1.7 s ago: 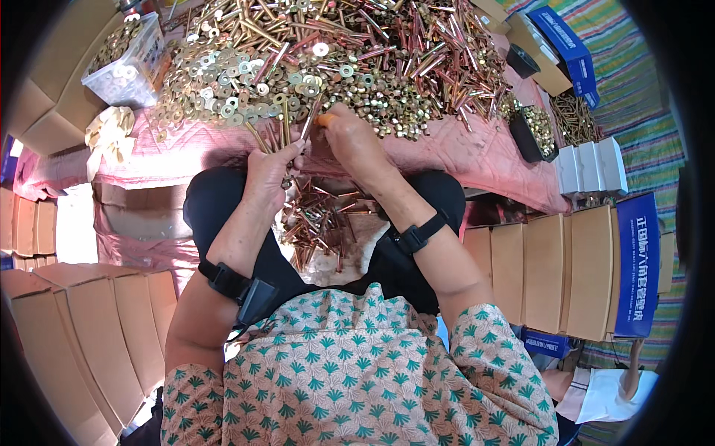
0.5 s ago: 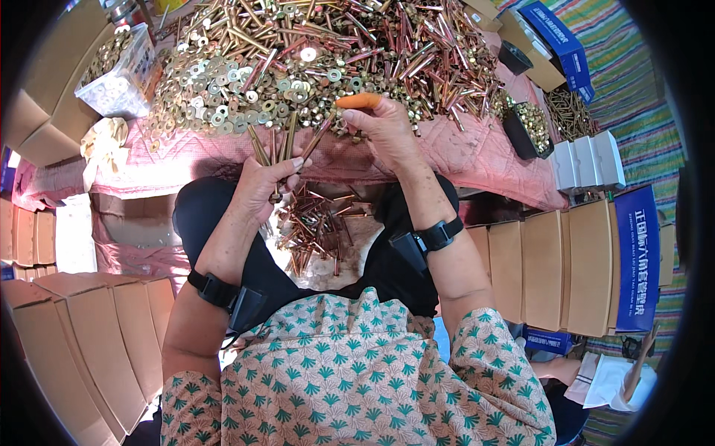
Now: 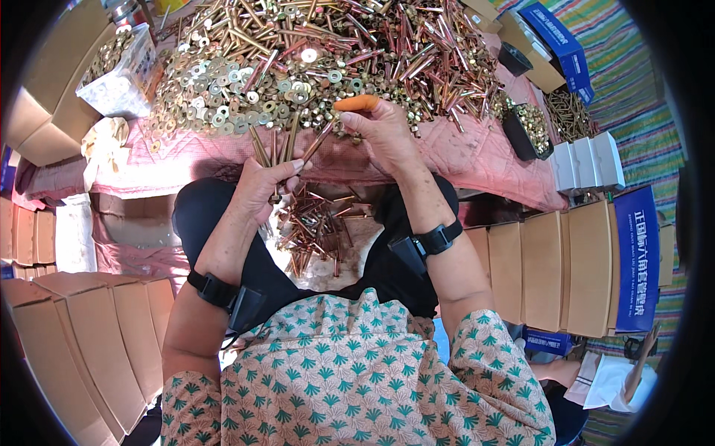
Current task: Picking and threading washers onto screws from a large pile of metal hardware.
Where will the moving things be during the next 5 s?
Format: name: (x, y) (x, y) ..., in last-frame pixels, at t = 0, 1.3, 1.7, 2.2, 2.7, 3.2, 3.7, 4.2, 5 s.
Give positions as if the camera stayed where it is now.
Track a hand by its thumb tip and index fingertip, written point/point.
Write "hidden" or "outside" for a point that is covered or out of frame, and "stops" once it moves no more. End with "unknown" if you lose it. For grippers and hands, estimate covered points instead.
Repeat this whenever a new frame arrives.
brass bolt with copper sleeve: (318, 140) (317, 146) (322, 147) (318, 145) (319, 145) (320, 146) (317, 147) (315, 147) (314, 154)
right hand: (342, 116)/(337, 104) (337, 118)/(332, 120) (334, 121)/(333, 120) (337, 124)/(332, 121) (339, 121)/(339, 122) (342, 126)/(337, 118) (340, 126)/(334, 117) (332, 121)/(331, 120) (330, 132)/(329, 132)

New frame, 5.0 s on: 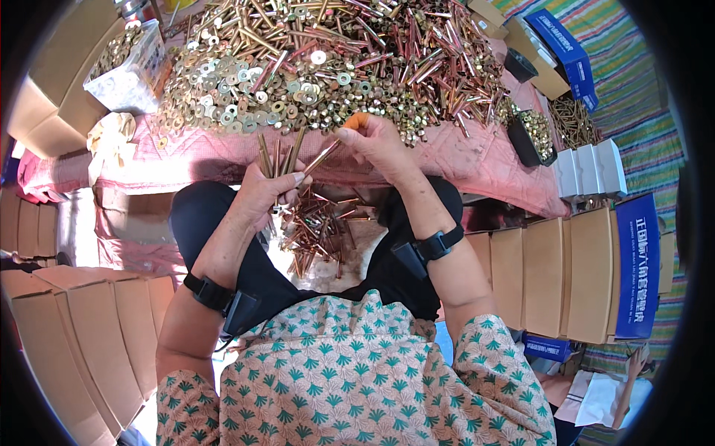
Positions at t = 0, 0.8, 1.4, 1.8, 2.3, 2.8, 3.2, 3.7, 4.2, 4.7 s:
bunch of long brass bolts: (279, 157) (248, 153) (260, 150) (259, 149) (262, 147) (277, 145) (276, 148) (281, 151) (287, 156) (271, 149)
long brass bolt: hidden hidden (290, 134) (288, 128) (289, 126) (305, 130) (306, 131) (316, 137) (319, 153) (302, 135)
copper-colored sleeve tube: hidden hidden hidden hidden hidden hidden hidden (334, 115) (347, 131) (305, 125)
left hand: (302, 174)/(300, 166) (265, 159)/(270, 151) (287, 156)/(286, 148) (284, 152)/(284, 145) (287, 151)/(286, 147) (301, 153)/(299, 147) (301, 155)/(297, 150) (303, 164)/(301, 154) (304, 168)/(305, 159) (298, 160)/(298, 154)
right hand: (338, 134)/(337, 134) (297, 110)/(302, 102) (299, 118)/(302, 113) (307, 133)/(308, 127) (375, 81)/(374, 75) (375, 63)/(366, 58) (375, 77)/(363, 72) (355, 115)/(342, 107) (357, 131)/(346, 111) (298, 141)/(291, 123)

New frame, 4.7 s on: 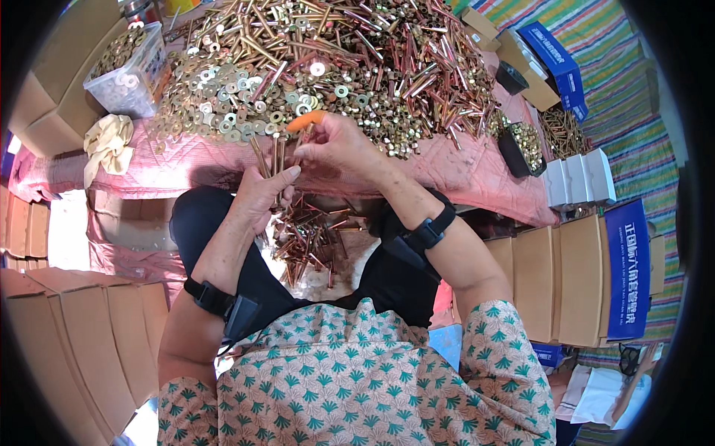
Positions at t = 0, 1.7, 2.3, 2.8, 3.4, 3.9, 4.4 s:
bunch of long brass bolts: (270, 157) (238, 157) (273, 157) (280, 159) (280, 160) (283, 164) (285, 164)
long brass bolt: (302, 145) (263, 136) (307, 147) (317, 150) (318, 152) (321, 160) (321, 160)
copper-colored sleeve tube: (305, 135) (264, 130) (309, 142) (319, 147) (321, 149) (323, 157) (324, 157)
left hand: (297, 169)/(296, 163) (265, 153)/(264, 151) (298, 167)/(297, 164) (303, 174)/(302, 167) (303, 175)/(302, 168) stops
right hand: (298, 151)/(291, 132) (292, 140)/(289, 135) (329, 126)/(324, 116) (338, 130)/(332, 121) (340, 131)/(334, 120) (337, 136)/(337, 134) (334, 138)/(328, 133)

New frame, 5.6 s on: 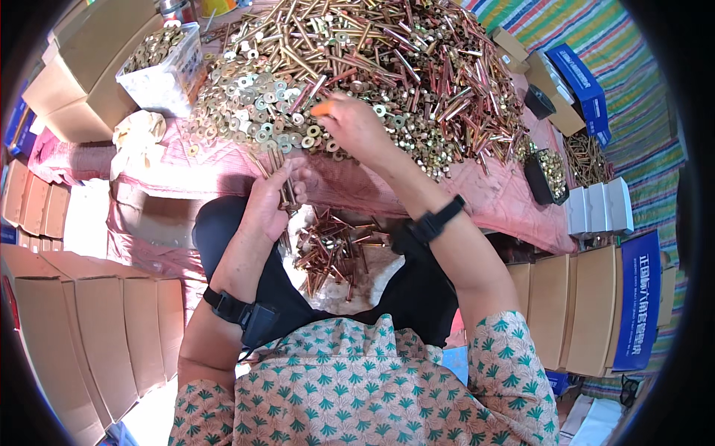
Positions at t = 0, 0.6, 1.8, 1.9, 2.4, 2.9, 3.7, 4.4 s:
bunch of long brass bolts: (277, 173) (277, 176) (283, 168) (287, 167) (305, 165) (302, 164) (316, 178) (300, 168)
long brass bolt: hidden hidden (301, 156) (307, 157) (333, 157) (332, 158) (345, 178) (341, 170)
copper-colored sleeve tube: hidden (309, 79) (342, 119) (349, 120) (364, 134) (366, 143) (362, 170) (351, 160)
left hand: (291, 161)/(303, 161) (294, 169)/(299, 161) (313, 172)/(313, 155) (318, 172)/(319, 158) (337, 180)/(338, 169) (331, 179)/(329, 175) (332, 194)/(328, 186) (330, 184)/(332, 176)
right hand: (323, 121)/(320, 113) (311, 90)/(306, 82) (327, 133)/(333, 130) (333, 134)/(337, 131) (346, 143)/(350, 136) (361, 154)/(355, 145) (377, 168)/(365, 160) (344, 170)/(342, 149)

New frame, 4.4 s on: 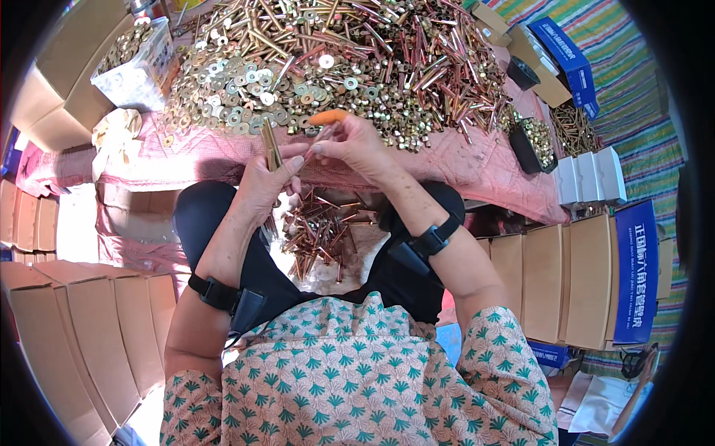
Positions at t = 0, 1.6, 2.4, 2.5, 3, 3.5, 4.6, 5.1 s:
bunch of long brass bolts: (271, 148) (259, 147) (269, 151) (269, 151) (269, 153) (272, 155) (281, 159) (283, 160)
long brass bolt: (313, 146) (302, 141) (316, 150) (317, 150) (315, 155) (318, 155) (324, 167) hidden
copper-colored sleeve tube: (322, 135) (304, 136) (319, 147) (319, 147) (318, 151) (321, 152) (326, 164) hidden
left hand: (302, 161)/(305, 154) (290, 157)/(292, 153) (300, 165)/(302, 160) (300, 165)/(302, 160) (299, 166)/(303, 163) (302, 168)/(305, 162) (309, 176)/(312, 177) (303, 176)/(304, 168)
right hand: (315, 146)/(313, 126) (318, 115)/(315, 105) (328, 125)/(331, 121) (326, 125)/(331, 122) (339, 128)/(330, 122) (334, 126)/(334, 126) (339, 143)/(341, 139) (345, 108)/(346, 103)

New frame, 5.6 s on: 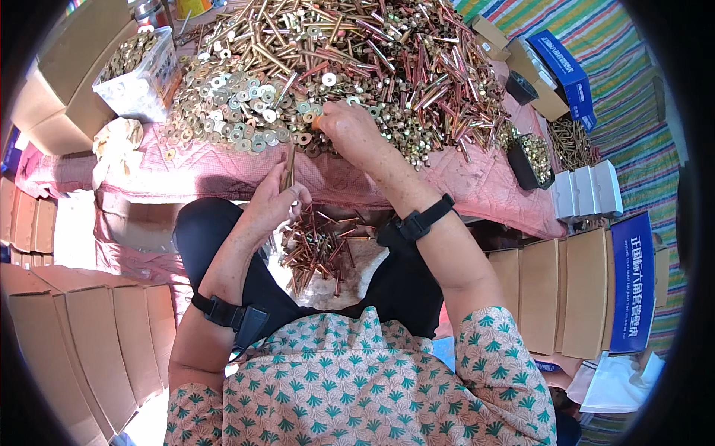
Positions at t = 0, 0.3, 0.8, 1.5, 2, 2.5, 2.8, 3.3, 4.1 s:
bunch of long brass bolts: (288, 169) (266, 160) (297, 145) (280, 162) (246, 168) (271, 167) (279, 165) stops
long brass bolt: hidden hidden hidden (313, 145) (273, 151) (305, 153) (315, 153) (306, 146) (311, 144)
left hand: (301, 188)/(301, 168) (284, 166)/(282, 162) (317, 149)/(318, 141) (302, 162)/(304, 161) (266, 170)/(269, 171) (291, 173)/(296, 182) (300, 172)/(302, 177) (294, 172)/(294, 169) (302, 170)/(298, 162)
right hand: (329, 128)/(322, 126) (331, 123)/(327, 122) (325, 104)/(324, 99) (326, 119)/(323, 117) (312, 155)/(314, 149) (333, 136)/(336, 135) (331, 136)/(333, 134) (307, 173)/(311, 162) (361, 91)/(366, 84)

